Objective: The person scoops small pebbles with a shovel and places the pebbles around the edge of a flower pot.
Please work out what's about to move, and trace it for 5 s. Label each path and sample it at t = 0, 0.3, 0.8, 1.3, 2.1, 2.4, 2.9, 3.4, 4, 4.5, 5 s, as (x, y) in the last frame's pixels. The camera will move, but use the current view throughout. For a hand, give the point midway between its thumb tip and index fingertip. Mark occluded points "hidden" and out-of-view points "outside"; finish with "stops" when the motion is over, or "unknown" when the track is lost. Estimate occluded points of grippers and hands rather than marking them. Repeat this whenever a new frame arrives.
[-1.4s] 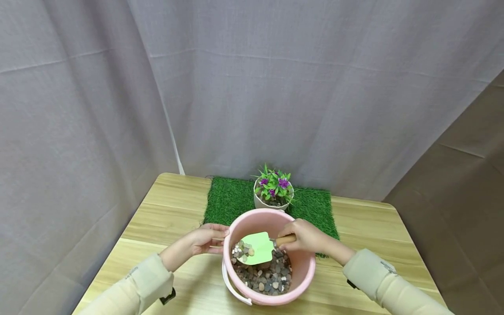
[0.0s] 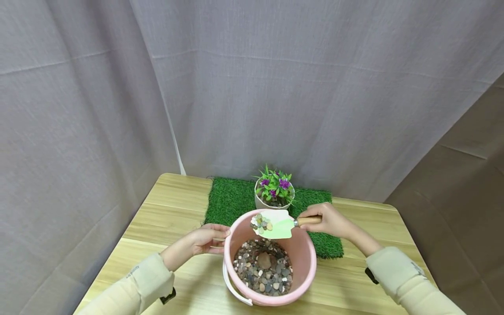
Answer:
small green shovel with wooden handle: (280, 224) (289, 219) (308, 210) (323, 198) (314, 187) (308, 188) (296, 183) (295, 175) (312, 171) (314, 165) (286, 200)
right hand: (308, 223) (317, 219) (334, 212) (347, 201) (335, 192) (326, 191) (313, 185) (315, 179) (334, 174) (338, 172) (312, 201)

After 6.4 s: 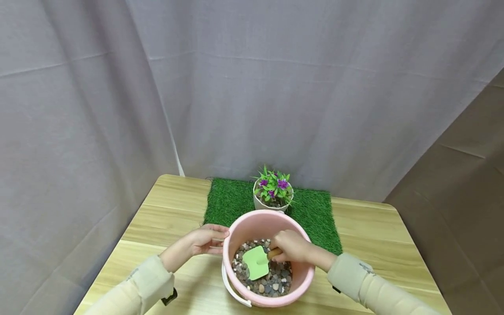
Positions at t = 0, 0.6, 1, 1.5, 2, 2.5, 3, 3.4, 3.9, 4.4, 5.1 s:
small green shovel with wooden handle: (260, 262) (263, 254) (266, 244) (277, 229) (292, 217) (310, 209) (304, 214) (294, 211) (289, 207) (286, 201) (300, 204)
right hand: (281, 257) (285, 248) (292, 240) (304, 228) (317, 218) (333, 213) (327, 217) (315, 215) (307, 209) (309, 203) (326, 202)

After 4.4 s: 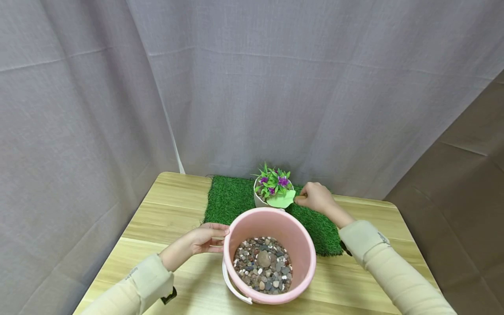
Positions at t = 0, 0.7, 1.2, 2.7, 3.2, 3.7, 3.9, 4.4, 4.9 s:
small green shovel with wooden handle: (287, 199) (301, 201) (303, 205) (268, 269) (263, 264) (265, 247) (267, 241) (271, 235) (280, 224)
right hand: (310, 201) (326, 199) (326, 207) (287, 264) (282, 259) (290, 244) (293, 238) (298, 233) (307, 225)

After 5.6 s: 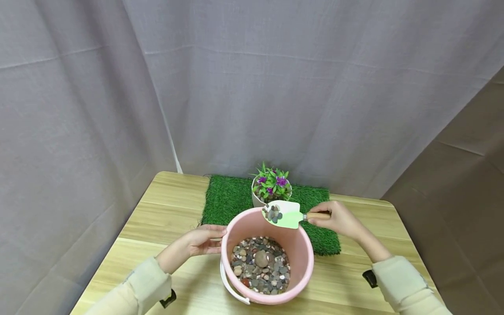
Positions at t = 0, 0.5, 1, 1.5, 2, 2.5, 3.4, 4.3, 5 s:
small green shovel with wooden handle: (291, 215) (304, 206) (300, 208) (289, 206) (284, 204) (281, 201) (276, 197) (292, 202) (284, 225)
right hand: (316, 218) (327, 211) (322, 213) (306, 210) (300, 208) (296, 205) (297, 200) (315, 207) (309, 225)

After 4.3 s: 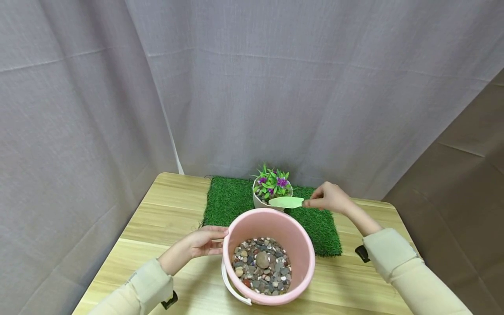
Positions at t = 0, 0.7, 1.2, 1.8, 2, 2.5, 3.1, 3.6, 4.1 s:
small green shovel with wooden handle: (292, 202) (284, 225) (268, 247) (267, 252) (271, 253) (265, 256) (258, 262) (260, 257) (261, 245)
right hand: (315, 207) (309, 225) (294, 242) (291, 248) (294, 248) (283, 253) (273, 257) (281, 249) (286, 240)

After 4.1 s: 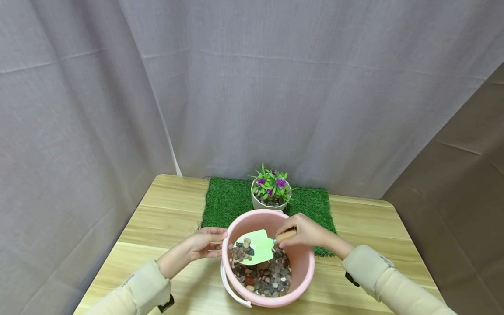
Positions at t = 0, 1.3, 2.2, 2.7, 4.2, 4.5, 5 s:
small green shovel with wooden handle: (261, 246) (289, 218) (317, 196) (315, 187) (280, 173) (286, 173) (301, 179)
right hand: (285, 240) (315, 219) (340, 200) (337, 193) (300, 178) (306, 177) (322, 182)

